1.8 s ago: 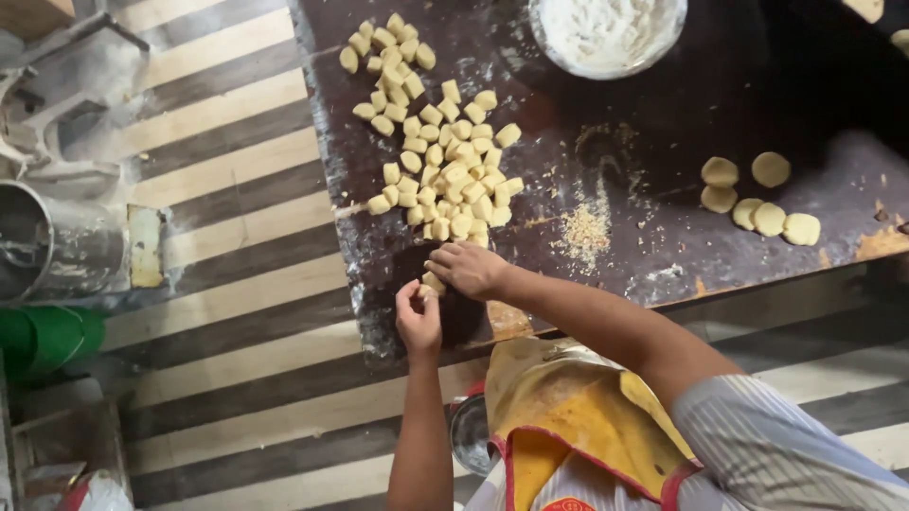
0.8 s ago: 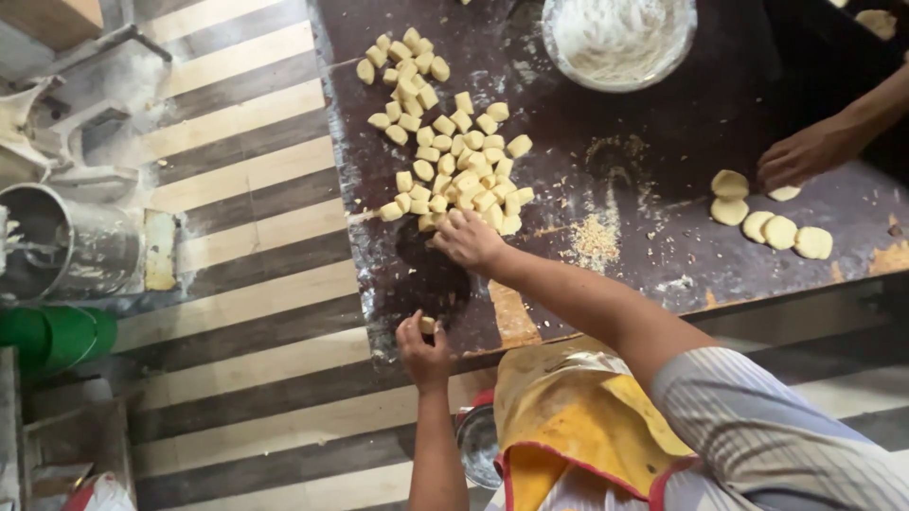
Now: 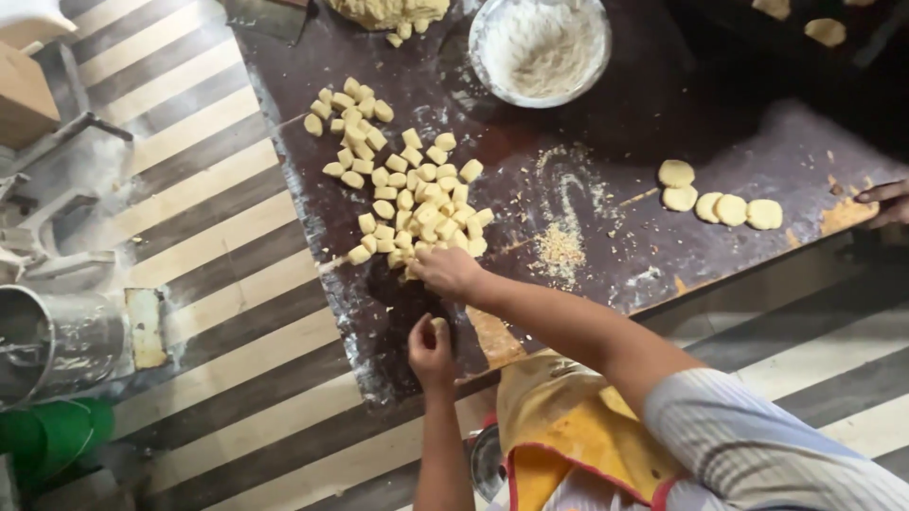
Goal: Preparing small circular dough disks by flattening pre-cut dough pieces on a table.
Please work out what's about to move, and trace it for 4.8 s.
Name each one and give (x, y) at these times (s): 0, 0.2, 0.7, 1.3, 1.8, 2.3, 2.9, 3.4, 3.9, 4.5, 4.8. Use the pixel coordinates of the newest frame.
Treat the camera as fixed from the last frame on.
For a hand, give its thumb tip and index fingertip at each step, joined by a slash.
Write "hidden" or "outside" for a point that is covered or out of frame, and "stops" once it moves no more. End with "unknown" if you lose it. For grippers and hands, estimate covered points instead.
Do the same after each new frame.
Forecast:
pale yellow dough piece: (439, 326) (458, 339) (530, 258) (539, 272) (538, 277) (541, 274) (680, 178) (708, 134) stops
pale yellow dough piece: hidden hidden (589, 298) (634, 311) (610, 315) (619, 322) (622, 324) (571, 255) (509, 284) stops
pale yellow dough piece: hidden hidden hidden (642, 328) (624, 337) hidden hidden hidden (617, 326) stops
left hand: (442, 326)/(427, 316) (461, 342)/(450, 333) (527, 266)/(519, 243) (527, 279)/(507, 250) (526, 227)/(513, 204) (518, 276)/(498, 251) (619, 222)/(609, 200) (578, 264)/(576, 246) (520, 290)/(506, 271) (515, 245)/(495, 217) (494, 253)/(486, 245)
right hand: (420, 285)/(408, 265) (423, 270)/(421, 263) (599, 291)/(577, 296) (641, 310)/(631, 304) (623, 317)/(611, 309) (634, 316)/(615, 308) (632, 316)/(615, 315) (614, 300)/(609, 285) (616, 317)/(603, 315) stops

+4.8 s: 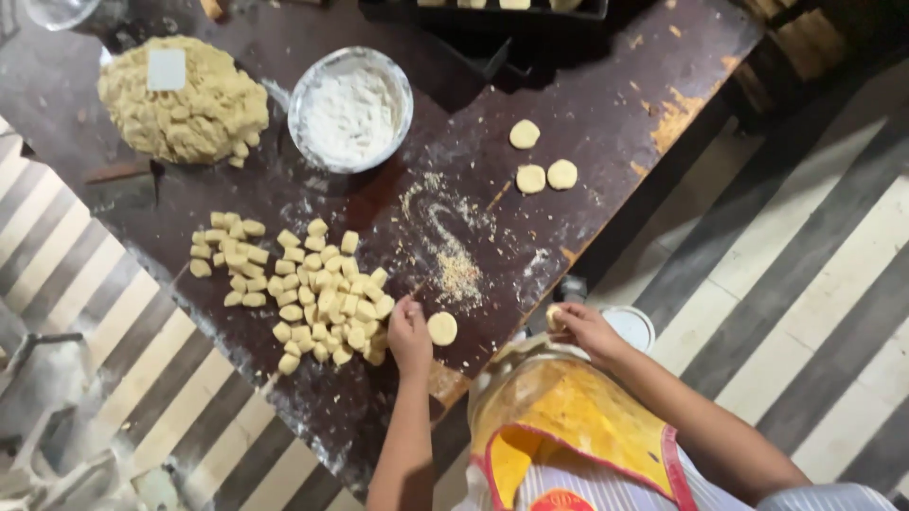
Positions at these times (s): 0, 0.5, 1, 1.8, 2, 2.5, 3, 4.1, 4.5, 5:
pale yellow dough piece: (442, 328) (525, 305) (587, 169) stops
pale yellow dough piece: (555, 317) (565, 317) (519, 321) (439, 328) (440, 327) (441, 326) (442, 326) (450, 331) stops
left hand: (415, 305)/(410, 298) (525, 299)/(528, 285) (549, 332)/(557, 300) (440, 320)/(413, 304) (430, 282)/(404, 262) (432, 278)/(398, 257) (443, 326)/(430, 321) (438, 280)/(407, 262) (445, 280)/(410, 263) (437, 319)/(427, 322)
right hand: (558, 307)/(548, 307) (573, 309)/(564, 313) (545, 307)/(539, 302) (564, 305)/(558, 301) (559, 308)/(553, 303) (557, 308)/(551, 305) (543, 309)/(538, 304) (473, 326)/(458, 290) (520, 313)/(509, 283) (583, 296)/(571, 281)

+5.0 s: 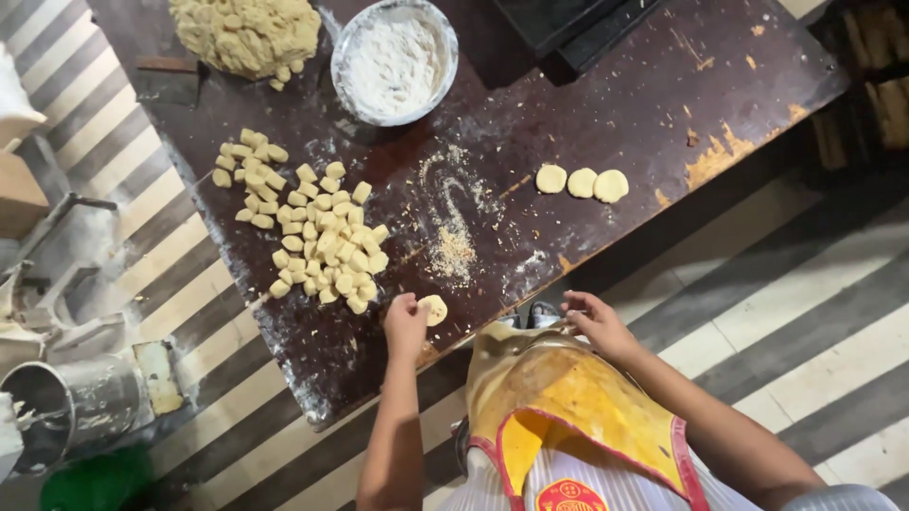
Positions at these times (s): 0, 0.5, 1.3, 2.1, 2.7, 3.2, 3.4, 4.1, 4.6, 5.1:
pale yellow dough piece: (432, 309) (452, 309) (577, 138) stops
pale yellow dough piece: hidden hidden hidden (323, 322) (323, 346) (415, 275) (417, 289) (422, 304) stops
pale yellow dough piece: hidden hidden hidden hidden (360, 281) (495, 314) (524, 309) (558, 311) (570, 314) (567, 313)
left hand: (420, 295)/(412, 295) (450, 306)/(444, 296) (423, 324)/(415, 315) (365, 321)/(334, 305) (362, 347)/(349, 325) (438, 281)/(429, 260) (439, 295)/(428, 278) (425, 260)/(402, 240) (424, 268)/(400, 252) (428, 297)/(410, 289)
right hand: (569, 312)/(563, 293) (527, 309)/(518, 298) (569, 194)/(582, 181) (374, 287)/(378, 256) (367, 286)/(374, 270) (497, 317)/(498, 301) (527, 313)/(527, 297) (565, 304)/(560, 297) (576, 306)/(567, 301) (573, 304)/(565, 299)

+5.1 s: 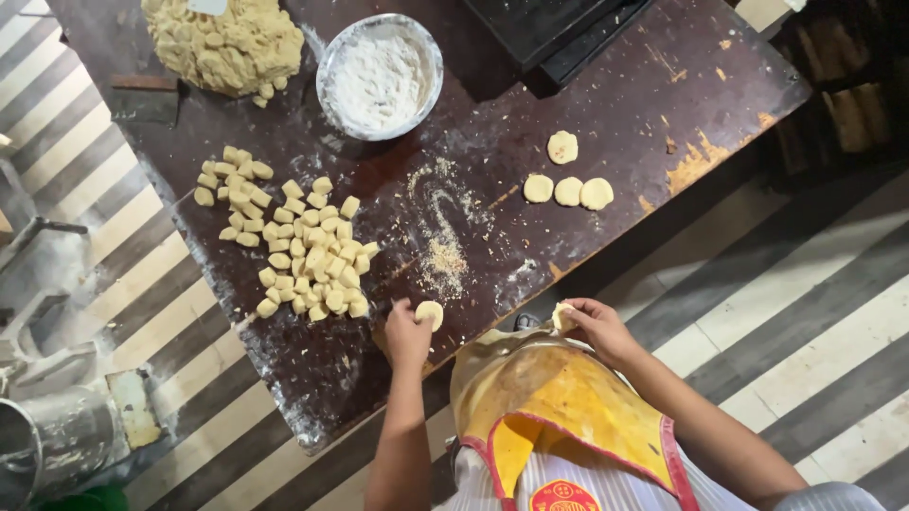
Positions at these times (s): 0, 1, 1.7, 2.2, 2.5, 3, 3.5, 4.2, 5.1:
pale yellow dough piece: (429, 315) (520, 94) (520, 94) (520, 94) (520, 94) (520, 94) hidden hidden hidden
pale yellow dough piece: (562, 318) (533, 303) (450, 261) (423, 316) (433, 327) (428, 328) (426, 318) (423, 325) (411, 324)
left hand: (426, 309)/(408, 301) (542, 318)/(538, 285) (460, 266)/(445, 248) (432, 311)/(413, 300) (428, 281)/(402, 264) (426, 286)/(395, 268) (390, 285)/(387, 276) (425, 336)/(417, 326) (399, 353)/(397, 339)
right hand: (568, 309)/(560, 305) (548, 297)/(533, 291) (554, 306)/(547, 300) (572, 317)/(566, 312) (570, 316)/(563, 312) (572, 318)/(566, 312) (475, 336)/(460, 318) (432, 324)/(418, 309) (427, 368)/(418, 317)

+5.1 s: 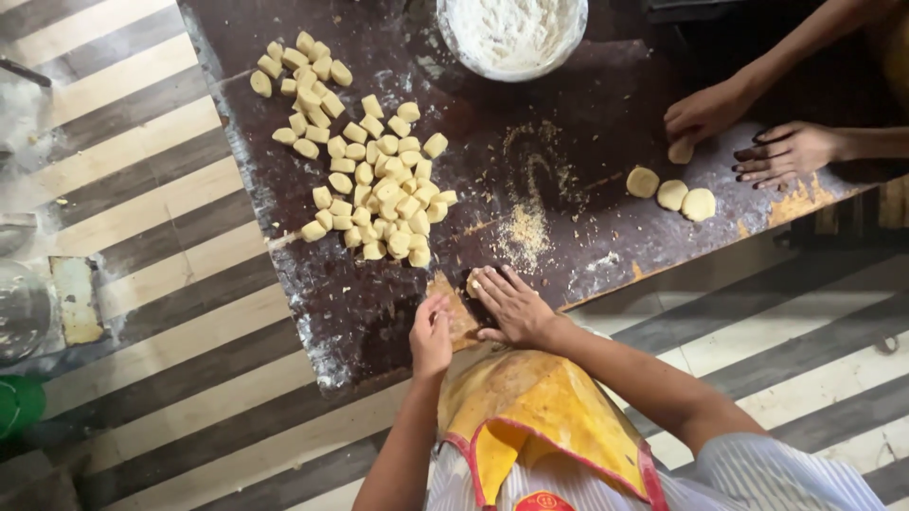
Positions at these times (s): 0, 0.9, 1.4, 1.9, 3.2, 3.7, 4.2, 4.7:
pale yellow dough piece: (474, 285) (476, 290) (476, 299) (674, 153) (674, 153) (674, 153) (674, 153) hidden
pale yellow dough piece: hidden hidden hidden hidden (446, 290) (566, 251) (547, 269) (530, 284)
left hand: (441, 311)/(439, 296) (438, 301)/(440, 287) (436, 305)/(439, 294) (424, 296)/(415, 279) (444, 292)/(433, 274) (522, 262)/(519, 242) (499, 245)/(480, 212) (491, 237)/(472, 208)
right hand: (477, 335)/(476, 280) (481, 304)/(486, 262) (479, 302)/(481, 289) (596, 213)/(606, 199) (480, 299)/(474, 289) (596, 335)/(584, 318) stops

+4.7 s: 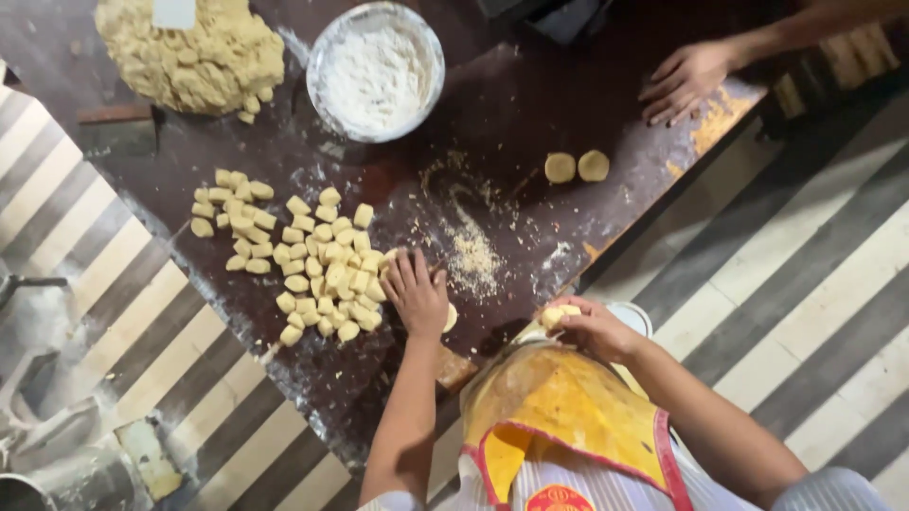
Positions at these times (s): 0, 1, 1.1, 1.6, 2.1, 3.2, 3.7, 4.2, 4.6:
pale yellow dough piece: (446, 317) (598, 95) (598, 95) hidden hidden hidden hidden hidden hidden
pale yellow dough piece: (551, 317) (583, 298) (575, 298) (476, 246) (440, 312) (444, 301) (583, 177) (600, 128) (600, 128)
pale yellow dough piece: (570, 311) (592, 311) (586, 312) (552, 309) (569, 311) (577, 309) (611, 289) (525, 276) (453, 307)
left hand: (437, 268)/(409, 250) (579, 268)/(580, 236) (572, 319)/(583, 273) (480, 250)/(471, 232) (444, 306)/(422, 283) (448, 303)/(434, 300) (575, 226)/(564, 201) (532, 280)/(523, 263) (469, 310)/(436, 296)
right hand: (562, 320)/(549, 310) (593, 296)/(577, 294) (585, 297)/(570, 294) (554, 296)/(541, 293) (576, 305)/(559, 296) (576, 309)/(571, 300) (612, 284)/(602, 276) (603, 269)/(591, 258) (608, 269)/(598, 263)

